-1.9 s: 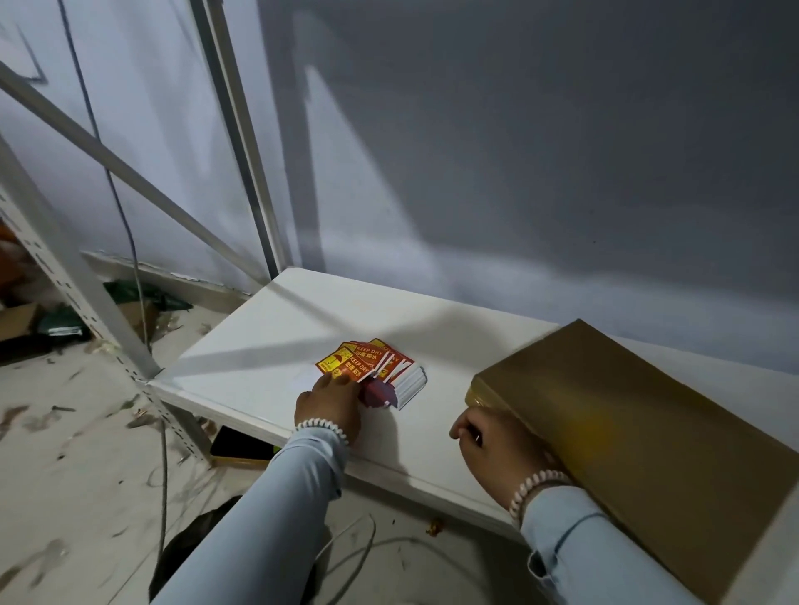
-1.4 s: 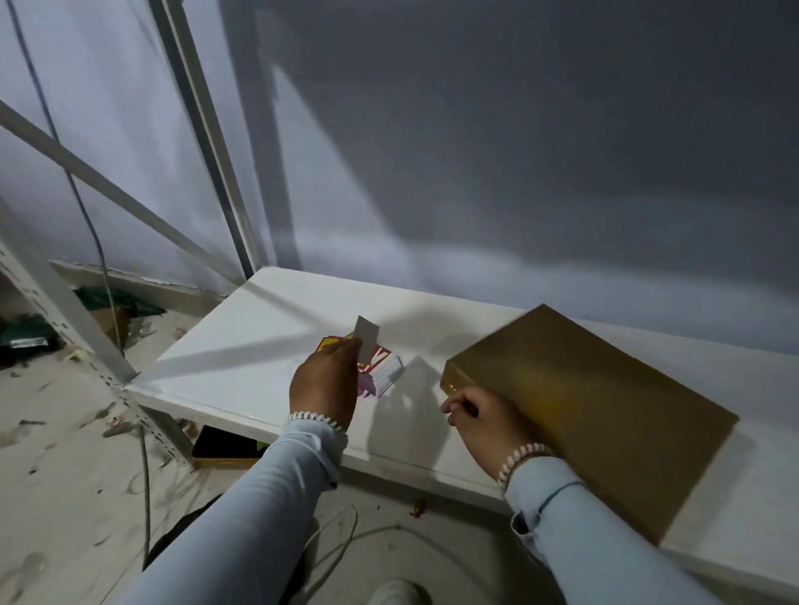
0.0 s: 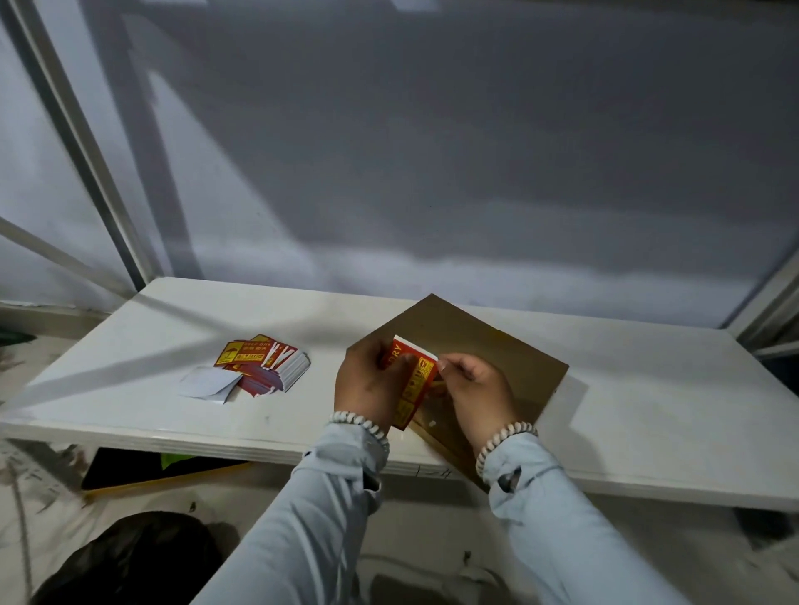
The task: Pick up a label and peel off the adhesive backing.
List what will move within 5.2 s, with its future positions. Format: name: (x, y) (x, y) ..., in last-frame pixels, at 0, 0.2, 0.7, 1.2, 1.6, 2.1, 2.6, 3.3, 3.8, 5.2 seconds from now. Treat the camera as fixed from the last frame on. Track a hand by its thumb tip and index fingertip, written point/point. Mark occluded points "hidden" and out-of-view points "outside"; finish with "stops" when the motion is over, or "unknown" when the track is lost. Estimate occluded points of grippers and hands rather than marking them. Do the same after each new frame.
red and yellow KEEP DRY label: (409, 379) (409, 381) (403, 381) (406, 379) (407, 375) (400, 372) (402, 373) (436, 349) (419, 352) (422, 354)
left hand: (408, 355)/(406, 358) (408, 354)/(402, 355) (403, 355)/(386, 339) (406, 356)/(394, 345) (405, 352)/(392, 337) (397, 349)/(384, 330) (400, 350)/(385, 332) (425, 352)/(435, 366) (411, 355)/(419, 372) (379, 349)/(390, 363)
right hand: (444, 355)/(432, 363) (441, 358)/(430, 366) (434, 358)/(426, 372) (434, 362)/(427, 370) (441, 352)/(424, 367) (436, 353)/(423, 362) (436, 356)/(422, 366) (429, 363)/(422, 364) (440, 361)/(431, 368) (524, 370)/(517, 373)

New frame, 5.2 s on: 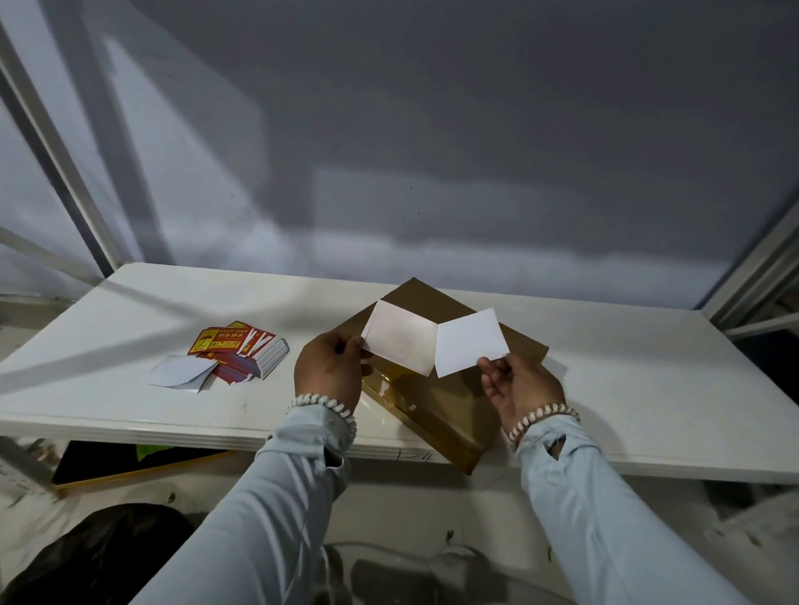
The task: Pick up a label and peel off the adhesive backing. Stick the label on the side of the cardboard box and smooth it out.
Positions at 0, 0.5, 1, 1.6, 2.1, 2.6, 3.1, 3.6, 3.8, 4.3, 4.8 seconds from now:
brown taped cardboard box: (437, 367) (437, 367) (437, 367) (437, 367) (437, 367) (437, 367) (437, 367) (439, 363) (439, 361) (423, 352) (434, 323)
red and yellow KEEP DRY label: (399, 337) (368, 341) (385, 345) (397, 354) (407, 340) (410, 347) (441, 397) (447, 386) (450, 382) (476, 327) (534, 266)
white label backing paper: (471, 342) (537, 382) (547, 385) (535, 400) (541, 399) stops
left hand: (356, 332)/(367, 346) (351, 332)/(364, 345) (366, 336)/(377, 348) (381, 336)/(394, 353) (413, 349)/(414, 356) (428, 363)/(431, 370) (351, 353)/(349, 368) (349, 342)/(331, 349) (347, 336)/(337, 343) (352, 321)/(326, 314) (392, 354)/(352, 266)
right hand: (504, 352)/(497, 355) (547, 383)/(541, 381) (546, 411)/(541, 415) (551, 387)/(544, 386) (432, 323)/(421, 340) (428, 357)/(422, 357) (469, 394)/(465, 405) (471, 376)/(470, 384) (475, 370)/(473, 380) (505, 333)/(495, 336) (566, 276)/(557, 276)

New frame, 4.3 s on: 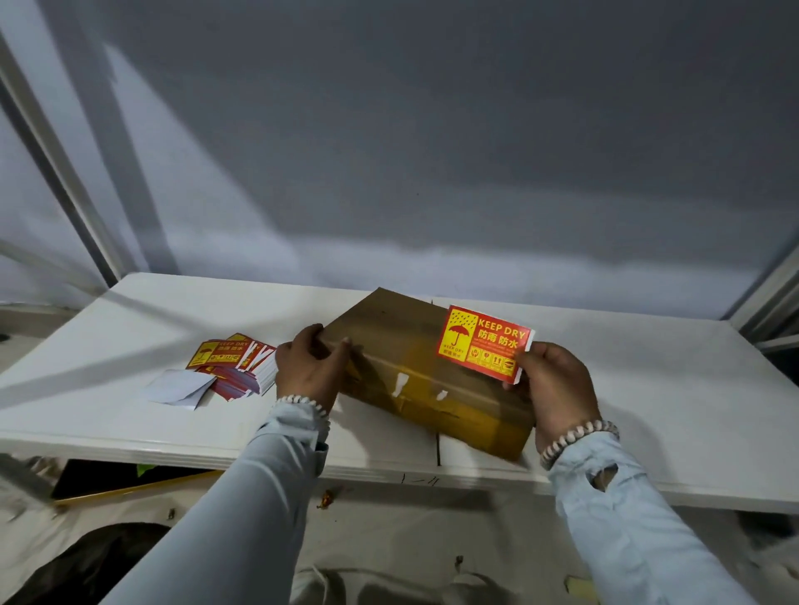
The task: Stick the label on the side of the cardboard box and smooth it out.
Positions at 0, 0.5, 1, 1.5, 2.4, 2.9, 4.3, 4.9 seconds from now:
brown taped cardboard box: (427, 372) (437, 343) (437, 350) (447, 335) (465, 334) (447, 328) (452, 328) (453, 329)
red and yellow KEEP DRY label: (484, 344) (548, 279) (532, 289) (446, 342) (463, 331) (469, 319) (449, 328) (450, 329)
left hand: (351, 336)/(326, 328) (393, 375)/(350, 278) (356, 366)/(350, 312) (372, 369)/(368, 296) (389, 371)/(406, 294) (376, 372)/(392, 285) (379, 374)/(397, 302) (380, 377)/(402, 305)
right hand: (516, 351)/(505, 354) (584, 291)/(574, 290) (573, 300)/(559, 301) (478, 322)/(473, 336) (493, 312)/(487, 310) (504, 304)/(491, 311) (480, 306)/(482, 315) (480, 309)/(487, 319)

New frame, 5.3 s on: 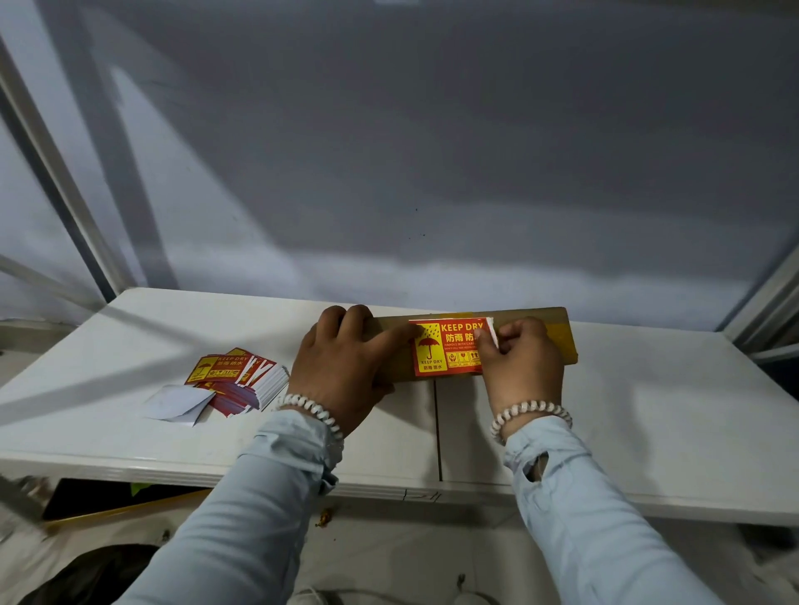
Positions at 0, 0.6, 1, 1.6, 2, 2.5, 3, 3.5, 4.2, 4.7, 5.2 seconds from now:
thin red label border strip: hidden hidden hidden hidden hidden hidden hidden hidden (474, 329) (392, 345) (409, 322)
left hand: (384, 391)/(406, 321) (384, 390)/(405, 320) (380, 381)/(401, 318) (388, 388)/(406, 316) (389, 387)/(406, 315) (383, 385)/(400, 314) (380, 386)/(398, 317) (382, 385)/(399, 317) (385, 385)/(404, 318) (386, 361)/(379, 304) (382, 391)/(377, 319)
right hand: (481, 323)/(501, 332) (511, 326)/(520, 323) (389, 381)/(415, 315) (428, 370)/(451, 313) (441, 359)/(450, 314) (405, 388)/(413, 327) (487, 352)/(486, 363) (488, 353)/(489, 346) (471, 343)/(471, 346) (357, 384)/(362, 384) (442, 340)/(440, 349)

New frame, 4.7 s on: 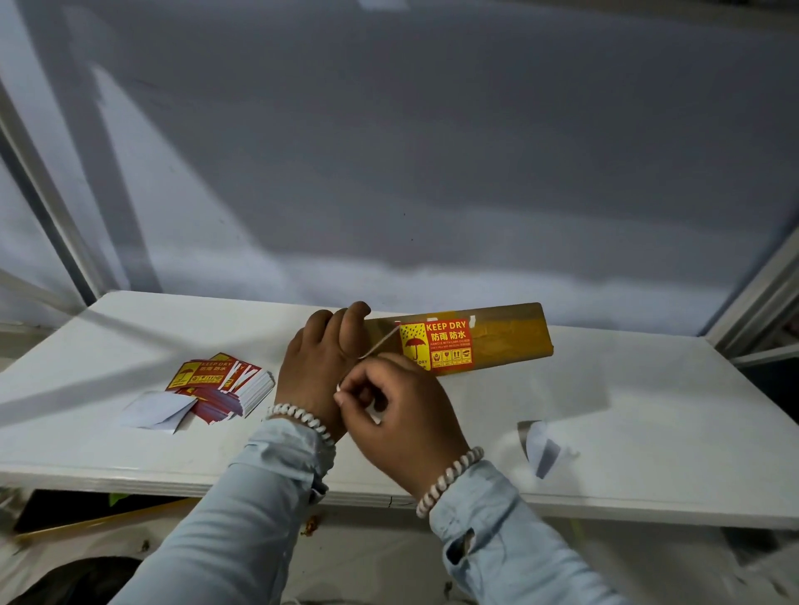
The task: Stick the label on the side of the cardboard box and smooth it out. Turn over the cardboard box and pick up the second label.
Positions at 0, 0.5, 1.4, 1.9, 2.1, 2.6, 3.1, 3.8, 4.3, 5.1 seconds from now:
brown taped cardboard box: (437, 342) (429, 349) (426, 350) (430, 349) (430, 349) (431, 349) (430, 351) (455, 342) (446, 349) (405, 349)
red and yellow KEEP DRY label: (436, 344) (425, 352) (424, 351) (426, 351) (427, 350) (427, 352) (429, 353) (457, 334) (482, 340) hidden
white label backing paper: (542, 448) (542, 448) (542, 448) (564, 440) (560, 440) (575, 438) (590, 410) (561, 425) stops
thin red label border strip: (372, 353) (388, 329) (519, 445) (536, 451) (537, 454) (536, 449) (533, 434) (508, 431) stops
left hand: (370, 368)/(363, 310) (366, 398)/(362, 324) (366, 396)/(355, 322) (369, 395)/(359, 321) (368, 394)/(358, 321) (369, 396)/(358, 323) (368, 398)/(360, 325) (382, 378)/(371, 288) (373, 403)/(329, 280) (345, 379)/(316, 311)
right hand: (338, 391)/(343, 392) (425, 347)/(422, 356) (556, 454)/(553, 467) (565, 468)/(570, 466) (564, 469)/(564, 474) (567, 473)/(563, 474) (583, 421)/(611, 394) (410, 396)/(392, 317) (399, 386)/(388, 310) (471, 385)/(525, 313)

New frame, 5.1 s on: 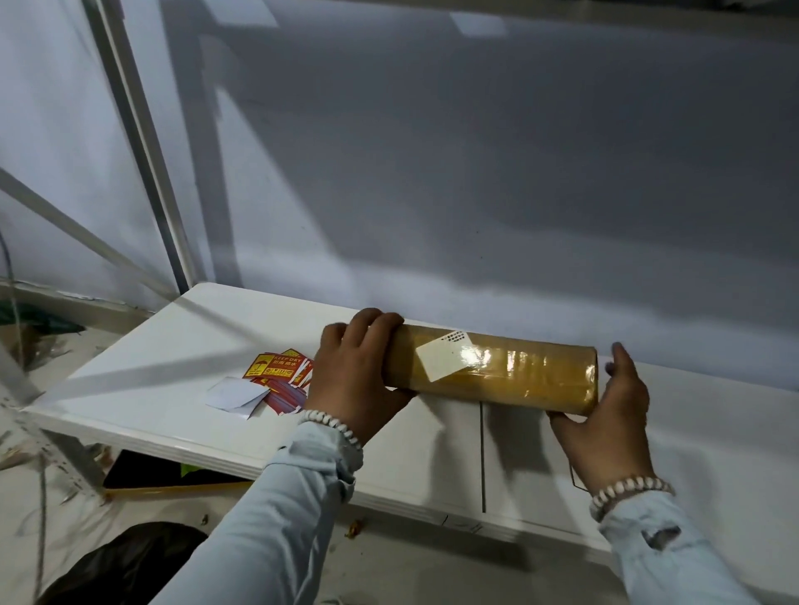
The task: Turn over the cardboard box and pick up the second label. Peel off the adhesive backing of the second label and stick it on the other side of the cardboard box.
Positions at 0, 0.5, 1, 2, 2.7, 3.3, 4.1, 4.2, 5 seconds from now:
brown taped cardboard box: (477, 367) (507, 360) (518, 371) (455, 392) (445, 391) stops
red and yellow KEEP DRY label: (273, 367) (273, 367) (273, 367) (273, 367) (273, 367) (270, 363) (345, 337) (394, 340) (474, 366)
left hand: (419, 390)/(397, 320) (489, 397)/(483, 319) (450, 394)/(435, 299) (440, 468)/(462, 408) (433, 408)/(429, 376) (303, 409)/(302, 367) (307, 326)/(316, 329) (360, 327)/(367, 332) (490, 370)/(464, 347)
right hand: (545, 413)/(612, 345) (479, 396)/(498, 304) (540, 412)/(562, 344) (512, 503)/(513, 428) (492, 467)/(498, 416) (494, 458)/(497, 429) (476, 413)/(474, 391) (461, 386)/(457, 371) (500, 368)/(491, 362)

